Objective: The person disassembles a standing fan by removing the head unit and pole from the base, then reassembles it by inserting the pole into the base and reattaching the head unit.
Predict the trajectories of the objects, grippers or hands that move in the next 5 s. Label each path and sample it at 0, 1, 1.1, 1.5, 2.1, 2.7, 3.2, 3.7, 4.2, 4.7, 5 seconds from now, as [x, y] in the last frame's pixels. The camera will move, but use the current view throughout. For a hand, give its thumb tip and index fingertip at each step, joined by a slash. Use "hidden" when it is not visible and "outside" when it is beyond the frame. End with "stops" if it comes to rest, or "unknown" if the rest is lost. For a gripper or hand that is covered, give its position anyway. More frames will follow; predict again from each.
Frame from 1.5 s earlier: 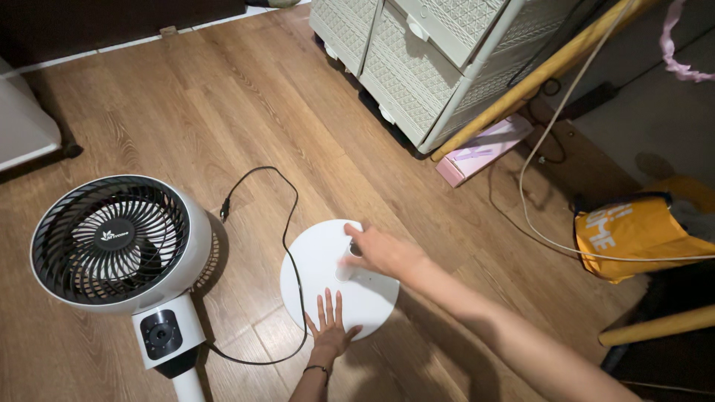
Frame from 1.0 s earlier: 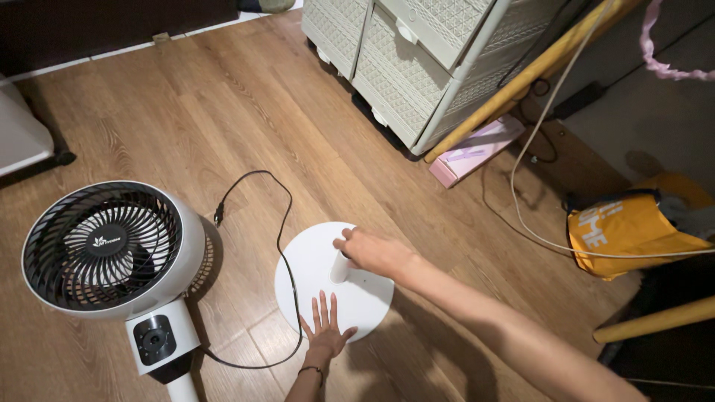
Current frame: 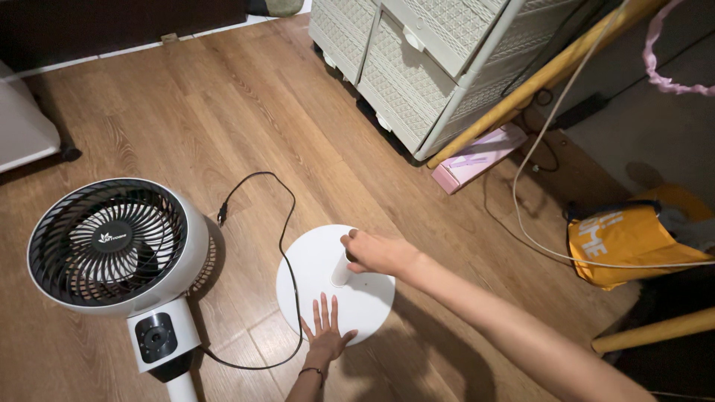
white fan pole tube: [344, 267] [344, 266] [345, 266] [343, 269] [352, 264] [354, 258] [372, 281] [340, 301] [274, 301] [157, 383] outside
left hand: [357, 333]/[333, 299] [358, 331]/[334, 297] [358, 331]/[333, 297] [356, 333]/[333, 297] [359, 278]/[350, 256] [357, 280]/[354, 248] [381, 295]/[371, 275] [308, 307]/[333, 307] [201, 308]/[219, 303] outside/[91, 399] outside
right hand: [349, 268]/[351, 246] [346, 266]/[348, 245] [353, 269]/[341, 252] [359, 271]/[344, 267] [348, 270]/[356, 245] [351, 258]/[357, 236] [385, 244]/[375, 232] [377, 269]/[369, 255] [327, 291]/[317, 286] [205, 384]/[211, 376] outside

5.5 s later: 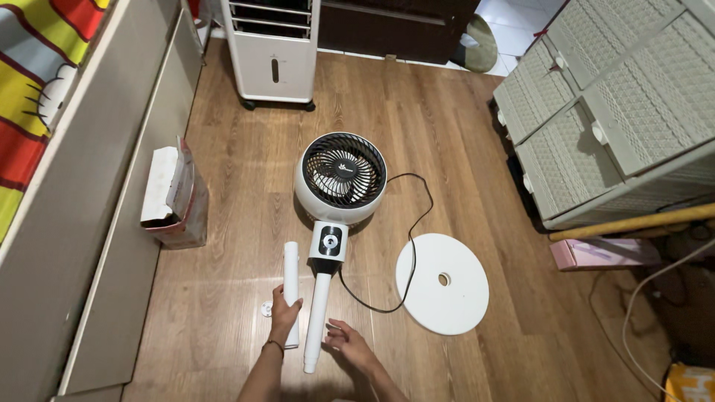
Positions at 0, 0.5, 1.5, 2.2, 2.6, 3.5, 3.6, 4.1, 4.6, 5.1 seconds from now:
round white fan base: [442, 283] [442, 283] [450, 291] [542, 291] [552, 302] [510, 333] [498, 333] [481, 312] [466, 303] [464, 314]
left hand: [304, 295]/[284, 280] [298, 307]/[282, 289] [409, 285]/[397, 270] [460, 310]/[469, 313] [458, 283]/[469, 287] [434, 270]/[413, 266] [412, 271]/[390, 267] [418, 264]/[425, 263] [417, 274]/[419, 268] [425, 300]/[422, 288]
right hand: [327, 339]/[330, 321] [362, 336]/[368, 320] [486, 315]/[482, 315] [595, 272]/[620, 260] [534, 312]/[548, 297] [560, 375]/[559, 360] [582, 394]/[568, 373] [549, 376]/[533, 360] [535, 354]/[525, 337] [515, 356]/[510, 344]

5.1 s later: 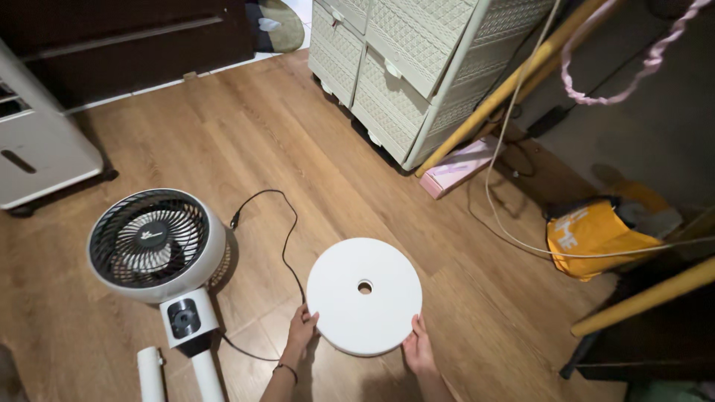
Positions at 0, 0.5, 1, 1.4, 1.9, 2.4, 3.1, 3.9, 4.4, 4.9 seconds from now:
white fan pole tube: [151, 377] [151, 377] [151, 377] [151, 377] [151, 377] [148, 395] [319, 289] [376, 308] [390, 289] [379, 280]
left hand: [320, 308]/[314, 296] [323, 315]/[316, 304] [320, 310]/[311, 308] [323, 313]/[309, 314] [189, 375]/[186, 371] [167, 396]/[133, 401] [318, 308]/[304, 282] [339, 285]/[339, 277] [359, 375]/[351, 337] [354, 362]/[352, 326]
right hand: [415, 310]/[409, 299] [413, 315]/[410, 304] [412, 315]/[413, 320] [405, 319]/[411, 320] [343, 359]/[345, 329] [345, 365]/[348, 336] [318, 340]/[328, 304] [413, 334]/[417, 324] [399, 293]/[408, 275] [390, 284]/[387, 265]

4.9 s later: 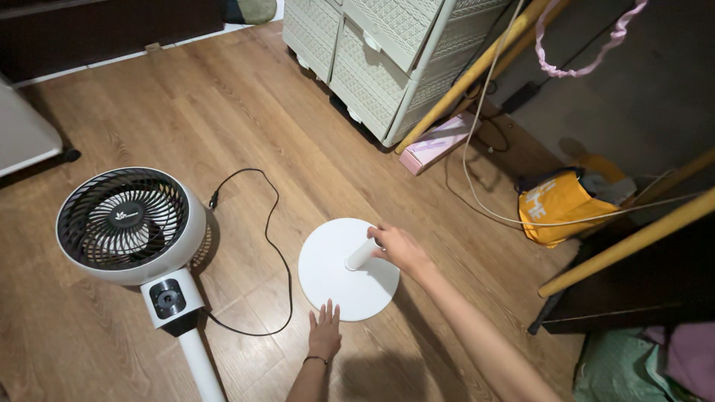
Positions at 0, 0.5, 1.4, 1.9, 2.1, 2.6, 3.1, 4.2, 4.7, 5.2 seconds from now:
left hand: [340, 335]/[337, 301] [343, 328]/[341, 302] [338, 322]/[342, 302] [339, 321]/[342, 303] [341, 321]/[343, 303] [343, 307]/[340, 304] [348, 316]/[340, 278] [365, 328]/[339, 284] stops
right hand: [374, 256]/[370, 238] [357, 244]/[369, 232] [357, 240]/[375, 232] [367, 247]/[363, 230] [363, 247]/[369, 233] [358, 247]/[362, 234] [362, 246]/[361, 241] [359, 249]/[363, 243] [363, 252]/[363, 243] [359, 259]/[360, 243]

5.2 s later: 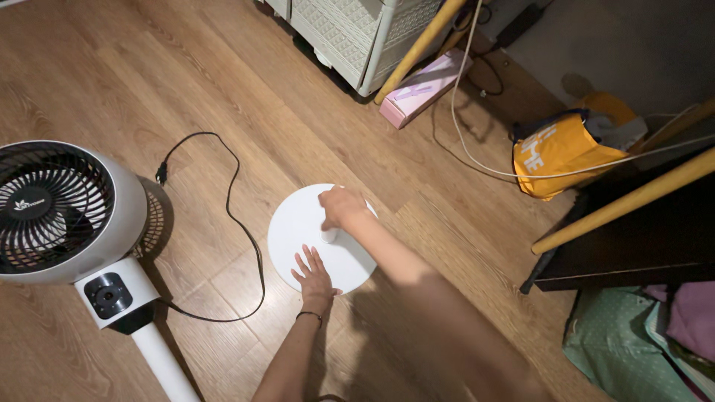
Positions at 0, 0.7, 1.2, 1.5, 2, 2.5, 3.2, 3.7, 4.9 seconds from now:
black and white fan head unit with cord: [65, 227] [65, 227] [65, 227] [65, 227] [65, 227] [65, 227] [65, 227] [63, 227] [56, 169]
right hand: [329, 226]/[329, 206] [334, 218]/[328, 201] [326, 210]/[336, 203] [333, 211]/[330, 205] [330, 220]/[335, 204] [334, 220]/[338, 204] [332, 222]/[338, 201] [332, 223]/[339, 202] [228, 275]/[245, 240]

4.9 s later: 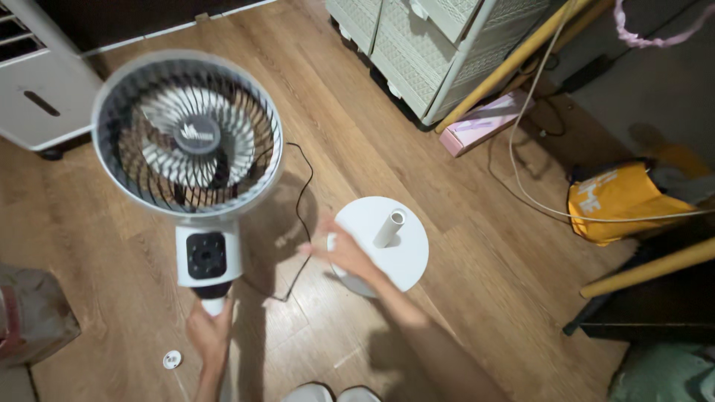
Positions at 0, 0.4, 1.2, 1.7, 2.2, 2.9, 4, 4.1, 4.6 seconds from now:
black and white fan head unit with cord: [192, 151] [249, 30] outside outside [583, 13] [596, 33] [572, 39] stops
left hand: [231, 295]/[212, 292] [279, 183]/[260, 166] [480, 127]/[456, 99] [464, 144]/[449, 122] [459, 149]/[447, 124] [456, 157]/[447, 136] [439, 177]/[432, 175] stops
right hand: [303, 250]/[317, 227] [237, 148]/[308, 71] [485, 52]/outside [465, 87]/[497, 43] [463, 101]/[474, 86] [465, 124]/[479, 101] [465, 130]/[472, 113] [454, 135]/[462, 118] [400, 215]/[415, 203]

